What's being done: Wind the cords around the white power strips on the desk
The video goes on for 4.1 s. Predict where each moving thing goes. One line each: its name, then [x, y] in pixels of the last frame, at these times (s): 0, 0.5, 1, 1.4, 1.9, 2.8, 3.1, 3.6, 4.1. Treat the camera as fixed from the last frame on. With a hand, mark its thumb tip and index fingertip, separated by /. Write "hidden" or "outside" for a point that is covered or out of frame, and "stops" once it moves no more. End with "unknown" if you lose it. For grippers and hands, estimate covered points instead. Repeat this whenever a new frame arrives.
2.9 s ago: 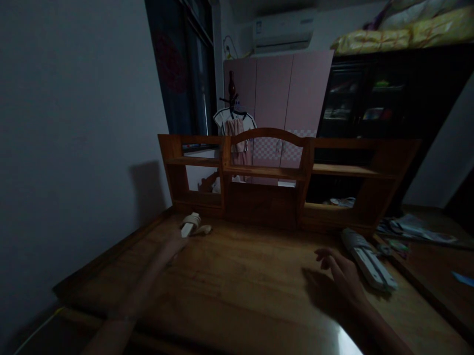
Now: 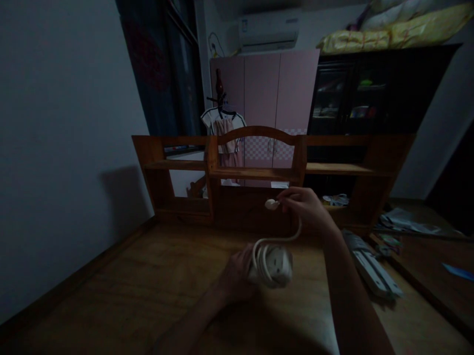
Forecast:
white power strip with cord: [267, 266] [247, 240] [249, 243] [235, 235] [242, 241] [237, 235] [254, 248] [261, 252] [233, 235]
left hand: [257, 278]/[263, 252] [248, 255]/[243, 237] [252, 258]/[247, 237] [243, 247]/[237, 237] [248, 255]/[241, 237] [246, 246]/[233, 227] [255, 261]/[242, 228] [256, 268]/[256, 237] [241, 246]/[227, 227]
right hand: [283, 199]/[279, 199] [338, 177]/[334, 171] [305, 190]/[302, 184] [268, 235]/[259, 210] [264, 234]/[266, 232] [287, 185]/[293, 183] [306, 175]/[308, 178] [333, 168]/[328, 174] [354, 168]/[348, 190]

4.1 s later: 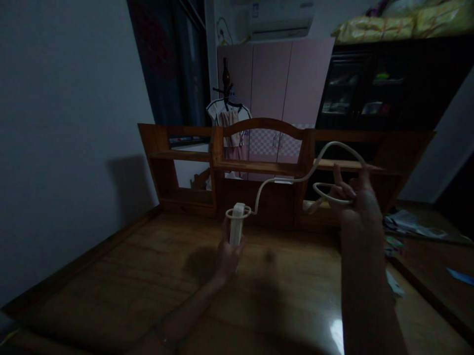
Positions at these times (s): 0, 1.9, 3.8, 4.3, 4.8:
white power strip with cord: [236, 227] [223, 228] [253, 243] [255, 237] [254, 239]
left hand: [243, 238]/[230, 219] [235, 231]/[228, 225] [257, 261]/[238, 228] [261, 254]/[245, 222] [261, 253]/[249, 226]
right hand: [368, 163]/[359, 186] [279, 224]/[277, 222] unknown

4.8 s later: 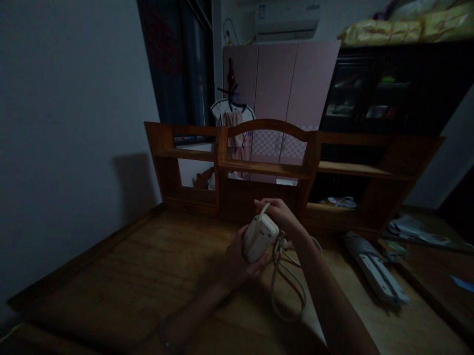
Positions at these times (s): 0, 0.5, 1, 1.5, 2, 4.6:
white power strip with cord: [258, 240] [249, 244] [247, 252] [248, 253] [249, 255] hidden
left hand: [265, 255]/[253, 227] [244, 231]/[251, 232] [246, 233]/[258, 243] unknown
right hand: [257, 202]/[258, 213] [261, 218]/[263, 225] [265, 229]/[263, 233] [265, 231]/[264, 234] [265, 229]/[264, 233] [288, 199]/[289, 200]

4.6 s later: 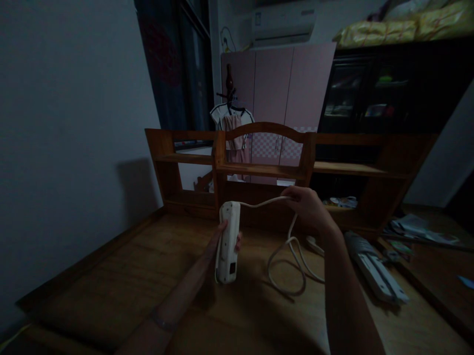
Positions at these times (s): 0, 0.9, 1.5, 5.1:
white power strip with cord: hidden [239, 261] [232, 251] [245, 274]
right hand: [281, 199]/[283, 201] [326, 165]/[297, 166] [332, 188]/[329, 186] [271, 254]/[267, 246]

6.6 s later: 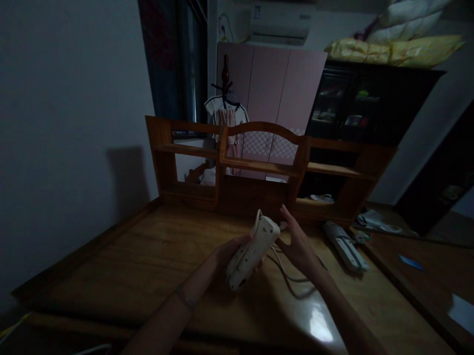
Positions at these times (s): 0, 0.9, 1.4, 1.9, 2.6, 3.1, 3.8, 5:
white power strip with cord: [253, 252] [256, 239] [242, 229] [241, 230] [238, 231] [241, 234] [248, 239] [249, 241]
left hand: [254, 234]/[267, 255] [257, 222]/[260, 223] [245, 213]/[242, 213] unknown
right hand: [285, 240]/[290, 213] [269, 224]/[265, 227] [266, 219]/[267, 224] [265, 205]/[269, 208] [267, 214]/[269, 216] [261, 221]/[261, 221] [256, 222]/[256, 217] [253, 221]/[255, 215]

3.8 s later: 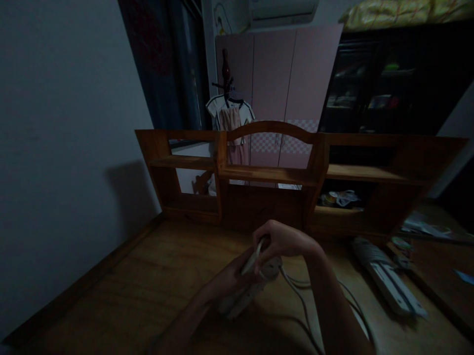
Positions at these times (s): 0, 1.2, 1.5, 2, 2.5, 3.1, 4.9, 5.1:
white power strip with cord: [250, 284] [252, 283] [252, 283] [248, 279] [238, 267] [232, 263] [148, 211] [117, 207]

